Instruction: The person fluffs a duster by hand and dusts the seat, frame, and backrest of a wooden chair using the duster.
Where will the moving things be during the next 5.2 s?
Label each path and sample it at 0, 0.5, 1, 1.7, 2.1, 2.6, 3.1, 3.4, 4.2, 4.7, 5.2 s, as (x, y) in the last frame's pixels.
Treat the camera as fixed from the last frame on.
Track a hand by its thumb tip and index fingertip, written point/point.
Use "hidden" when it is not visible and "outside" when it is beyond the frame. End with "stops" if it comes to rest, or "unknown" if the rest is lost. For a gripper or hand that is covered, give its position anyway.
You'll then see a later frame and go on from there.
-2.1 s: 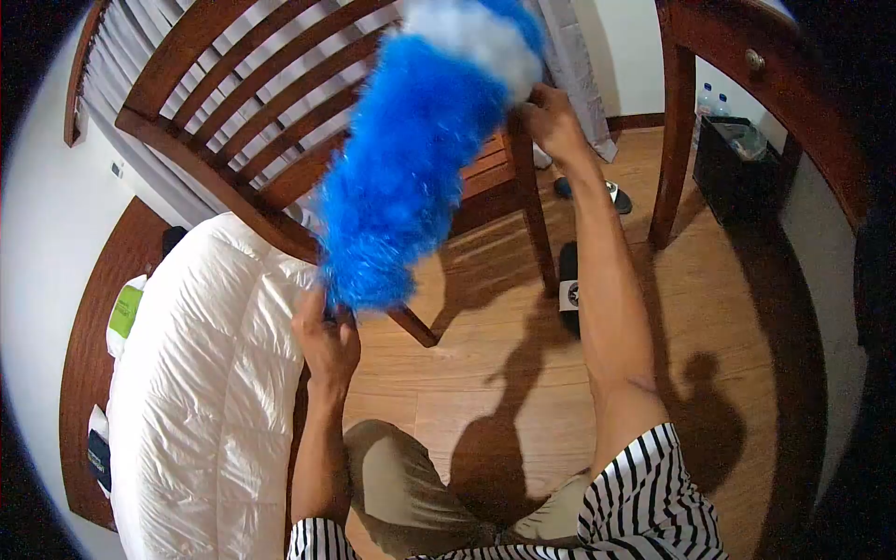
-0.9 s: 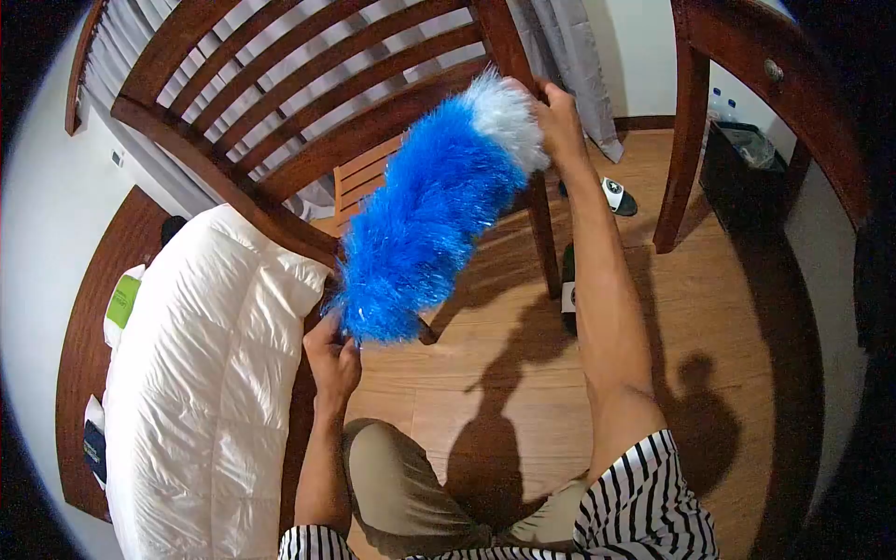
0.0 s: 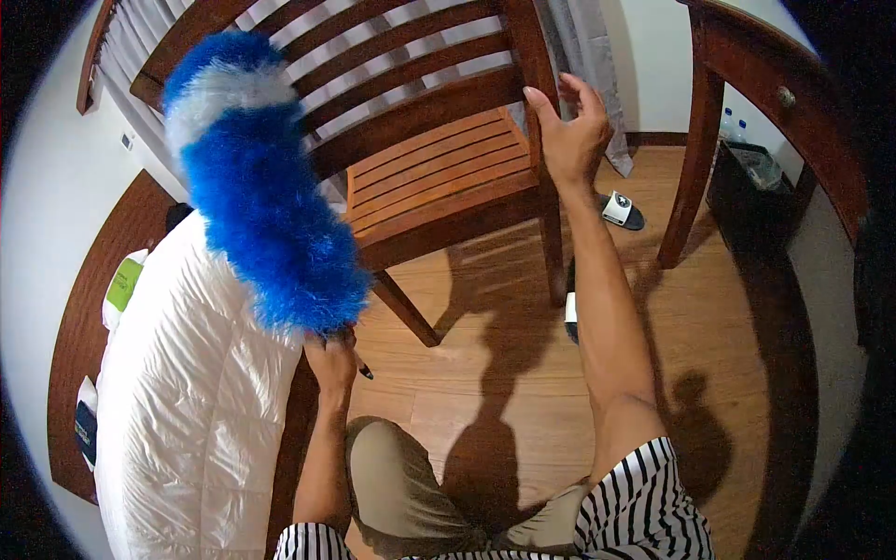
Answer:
blue and white fluffy duster: (263, 203) (406, 179) (391, 189) (358, 183) (388, 190) (433, 191) (408, 211) (415, 212) (328, 212) (278, 283) (332, 283)
left hand: (336, 315)/(339, 312) (349, 325)/(348, 303) (348, 329)/(350, 311) (341, 324)/(342, 315) (347, 326)/(351, 320) (356, 333)/(359, 297) (363, 326)/(363, 303) (364, 326)/(363, 303) (259, 348)/(256, 323) (278, 411)/(275, 398) (317, 387)/(306, 366)
right hand: (531, 87)/(561, 80) (488, 103)/(492, 71) (465, 129)/(465, 72) (455, 133)/(449, 85) (462, 124)/(464, 84) (519, 85)/(548, 48) (521, 94)/(538, 87) (522, 93)/(539, 88) (519, 94)/(537, 92) (525, 93)/(540, 89) (476, 112)/(477, 67)

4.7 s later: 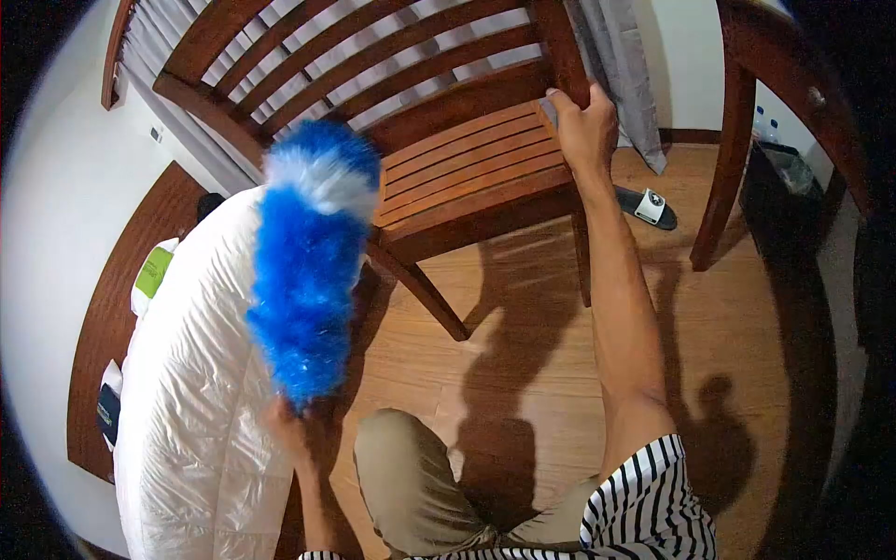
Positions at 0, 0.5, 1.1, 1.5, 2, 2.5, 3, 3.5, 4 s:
blue and white fluffy duster: (308, 273) (361, 274) (394, 277) (447, 279) (441, 240) (438, 246) (404, 210) (428, 220) (400, 279)
left hand: (303, 397)/(301, 384) (343, 375)/(333, 354) (353, 385)/(357, 365) (355, 364)/(360, 325) (373, 334)/(375, 289) (370, 328)/(367, 288) (345, 271)/(362, 242) (335, 269)/(355, 245) (295, 372)/(307, 350)
right hand: (552, 89)/(568, 85) (503, 108)/(503, 64) (488, 129)/(473, 71) (486, 129)/(475, 73) (479, 133)/(471, 70) (480, 132)/(472, 74) (481, 131)/(475, 78) (487, 124)/(478, 80) (512, 199)/(508, 192)

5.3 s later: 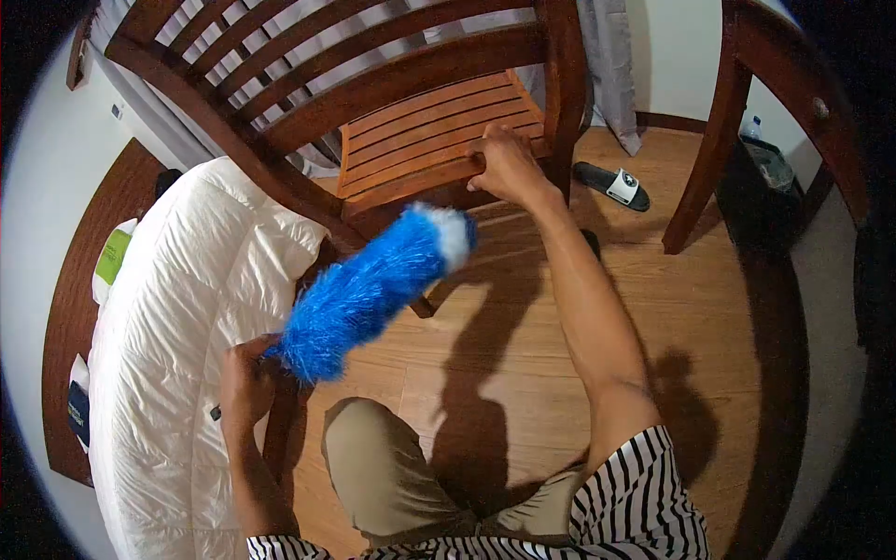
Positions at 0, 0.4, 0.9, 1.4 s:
blue and white fluffy duster: (372, 288) (345, 300) (245, 293) (254, 176)
left hand: (274, 355)/(280, 333) (262, 372)/(267, 355) (218, 390)/(217, 386) (279, 252)/(274, 258)
right hand: (472, 186)/(475, 156) (480, 194)/(481, 165) (557, 80)/(580, 94) (538, 67)/(550, 87)

